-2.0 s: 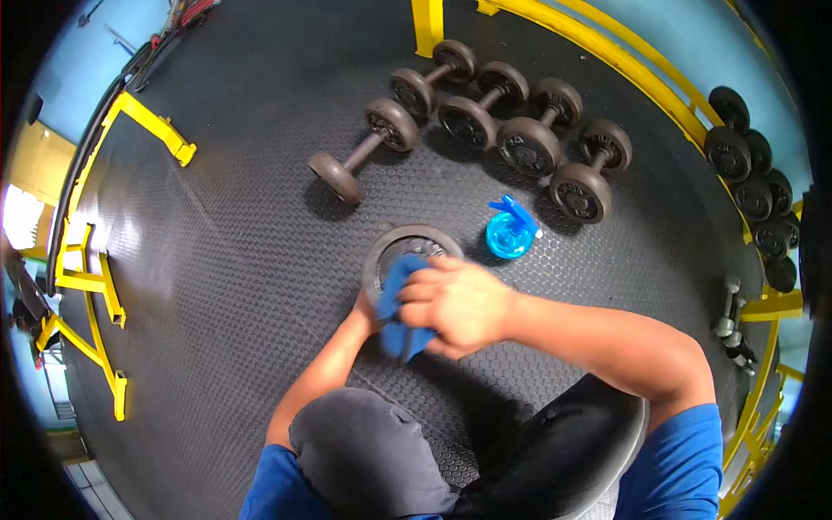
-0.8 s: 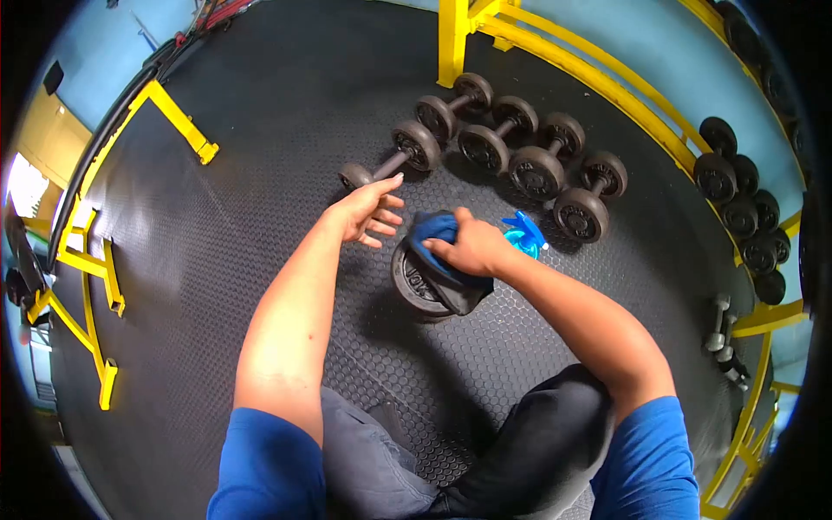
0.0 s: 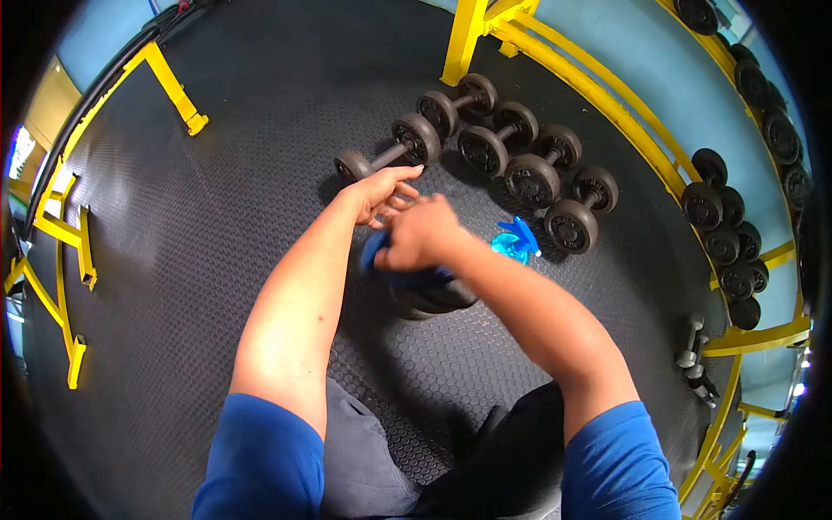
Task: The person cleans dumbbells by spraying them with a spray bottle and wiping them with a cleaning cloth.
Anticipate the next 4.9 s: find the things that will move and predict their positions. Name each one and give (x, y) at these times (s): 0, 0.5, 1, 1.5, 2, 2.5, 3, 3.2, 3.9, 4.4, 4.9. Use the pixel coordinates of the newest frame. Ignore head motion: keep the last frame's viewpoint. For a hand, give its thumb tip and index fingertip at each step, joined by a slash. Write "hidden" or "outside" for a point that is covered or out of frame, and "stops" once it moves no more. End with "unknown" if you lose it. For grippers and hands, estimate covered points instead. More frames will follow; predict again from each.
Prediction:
blue cleaning cloth: (410, 270) (466, 294) (420, 277) (432, 258) (463, 269) (343, 333) (400, 199) (384, 165) (452, 267) (461, 293) (408, 265)
blue spray bottle: (514, 244) (514, 244) (514, 244) (514, 244) (514, 244) (522, 263) (548, 322) (550, 327) (530, 303) (543, 298) (543, 298)
left hand: (422, 168)/(416, 197) (433, 171)/(418, 193) (422, 163)/(409, 184) (446, 162)/(431, 179) (447, 314)/(477, 278) (345, 332)/(345, 316) (406, 200)/(405, 173) (391, 165)/(393, 139) (430, 320)/(443, 297) (457, 319)/(468, 270) (414, 222)/(407, 210)
right hand: (381, 254)/(394, 227) (468, 273)/(457, 287) (423, 332)/(410, 313) (455, 300)/(441, 257) (537, 293)/(546, 270) (521, 263)/(531, 252) (531, 318)/(501, 284) (526, 320)/(501, 298) (524, 308)/(556, 274) (485, 327)/(479, 260) (428, 294)/(421, 258)

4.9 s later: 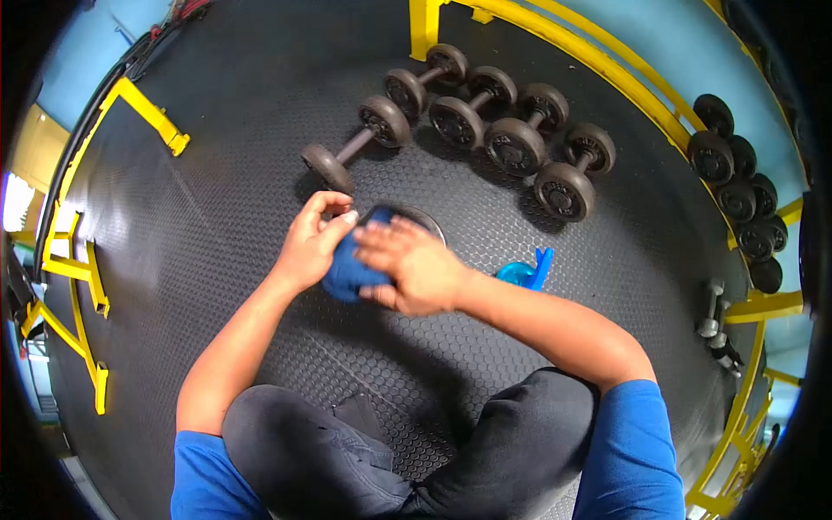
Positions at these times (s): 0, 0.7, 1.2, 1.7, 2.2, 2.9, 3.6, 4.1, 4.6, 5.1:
large dark round-plate dumbbell: (400, 244) (399, 257) (409, 279) (395, 296) (387, 287) (410, 271) (412, 303) (413, 319) (411, 305) (409, 362)
blue cleaning cloth: (354, 260) (455, 289) (413, 295) (364, 302) (390, 288) (423, 311) (463, 317) (469, 302) stops
left hand: (353, 213)/(348, 201) (433, 205)/(413, 209) (422, 244)/(414, 238) (401, 287)/(390, 270) (384, 247)/(377, 249) (460, 219)/(434, 222) (452, 307)/(427, 271) (433, 352)/(420, 309) (425, 299)/(407, 274) (418, 417)/(407, 388)
right hand: (379, 288)/(368, 251) (467, 290)/(462, 277) (411, 291)/(402, 258) (400, 310)/(383, 288) (404, 321)/(399, 311) (445, 323)/(442, 311) (471, 307)/(472, 291) (438, 288)/(409, 320) (426, 252)/(402, 279) (381, 358)/(396, 369)

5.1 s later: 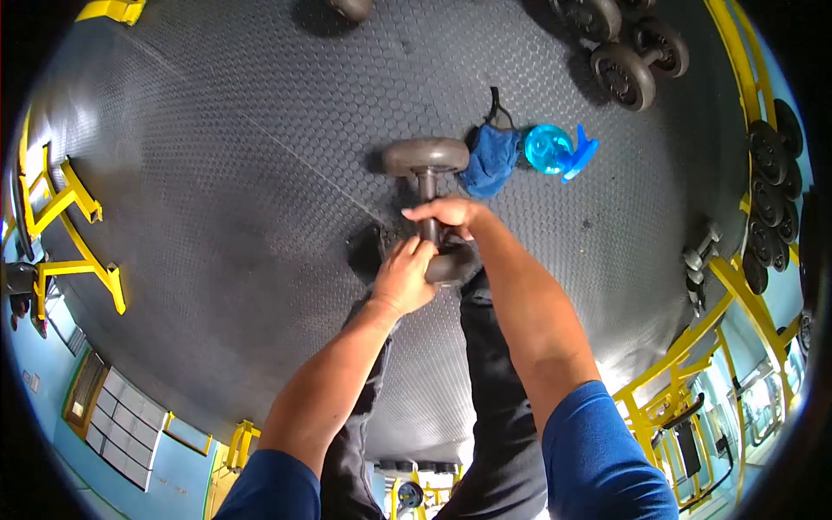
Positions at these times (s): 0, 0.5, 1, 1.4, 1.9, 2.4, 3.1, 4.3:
large dark round-plate dumbbell: (429, 211) (447, 268) (588, 458) (709, 511) hidden hidden hidden hidden
left hand: (440, 281)/(433, 253) (451, 354)/(455, 322) outside/(563, 508) unknown
right hand: (405, 214)/(418, 223) (417, 281)/(424, 289) (552, 457)/(549, 468) (695, 510)/(692, 510) unknown

